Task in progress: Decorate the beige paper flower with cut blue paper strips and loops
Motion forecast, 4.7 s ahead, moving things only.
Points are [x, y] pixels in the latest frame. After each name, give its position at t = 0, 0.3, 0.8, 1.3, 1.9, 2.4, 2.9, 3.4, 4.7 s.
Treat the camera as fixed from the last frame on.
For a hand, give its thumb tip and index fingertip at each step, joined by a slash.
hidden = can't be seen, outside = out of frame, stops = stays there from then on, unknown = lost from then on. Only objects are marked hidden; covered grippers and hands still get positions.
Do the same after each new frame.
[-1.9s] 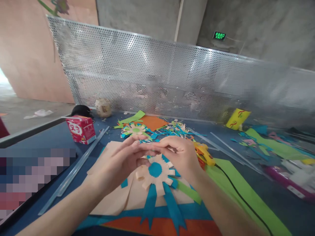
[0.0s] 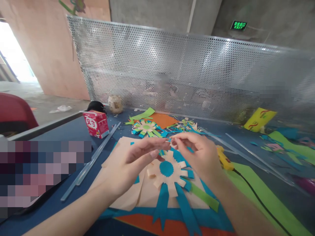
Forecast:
left hand: [157, 151]/[166, 142] [159, 153]/[170, 144] [157, 148]/[156, 144] [161, 159]/[167, 137] [153, 146]/[154, 141] [183, 192]/[195, 185] [153, 148]/[159, 146] [157, 151]/[162, 144] [158, 157]/[159, 151]
right hand: [180, 140]/[174, 139] [170, 147]/[170, 145] [168, 147]/[163, 144] [165, 151]/[165, 146] [172, 146]/[165, 142] [183, 136]/[166, 141] [186, 132]/[170, 137] [180, 133]/[162, 147] [177, 166]/[166, 169]

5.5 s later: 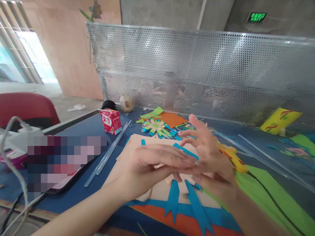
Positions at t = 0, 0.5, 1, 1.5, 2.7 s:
left hand: [179, 171]/[197, 167] [182, 154]/[180, 133] [187, 159]/[191, 151] [190, 163]/[196, 163] [191, 169]/[186, 157]

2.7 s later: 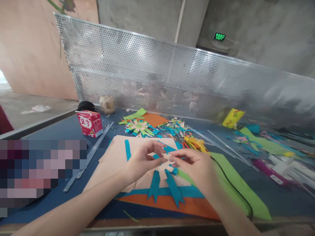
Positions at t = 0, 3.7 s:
left hand: [167, 158]/[164, 150] [156, 151]/[151, 140]

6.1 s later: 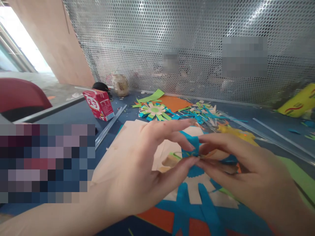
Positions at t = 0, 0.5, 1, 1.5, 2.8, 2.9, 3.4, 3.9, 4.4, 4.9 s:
beige paper flower with blue center and ribbons: [193, 169] [194, 168] [194, 168] [192, 167] [174, 159] [175, 157] [177, 140] [181, 144] [177, 146] [182, 140]
right hand: [200, 160]/[196, 141] [198, 160]/[195, 141] [199, 159]/[195, 138] [200, 156]/[196, 137] [194, 153]/[187, 134] [197, 149]/[190, 131] [198, 139]/[195, 127] [198, 138]/[197, 137] [195, 138]/[196, 139] [201, 133]/[199, 134]

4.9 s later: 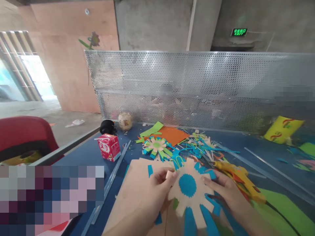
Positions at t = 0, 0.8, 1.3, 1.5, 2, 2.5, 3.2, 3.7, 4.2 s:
beige paper flower with blue center and ribbons: [188, 185] [189, 177] [204, 154] [210, 152] [211, 152] [200, 167] [189, 174] [191, 172] [188, 174]
blue paper strip: [152, 174] [152, 174] [152, 174] [152, 174] [155, 194] [164, 155] [162, 160] [161, 163] [162, 165]
right hand: [203, 178]/[201, 176] [204, 176]/[201, 170] [219, 165]/[220, 159] [225, 162]/[228, 158] [225, 162]/[225, 157] [219, 173]/[215, 164] [207, 178]/[205, 170] [210, 176]/[208, 170] [204, 178]/[203, 170]

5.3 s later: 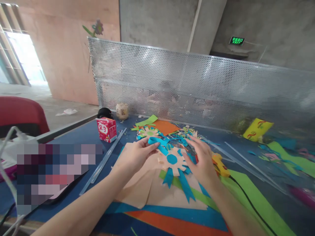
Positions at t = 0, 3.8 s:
blue paper strip: [157, 142] [155, 135]
red-handled scissors: [191, 150] [190, 165]
left hand: [159, 143]/[159, 143] [152, 138]/[152, 137]
right hand: [183, 153]/[185, 143] [181, 164]/[186, 172]

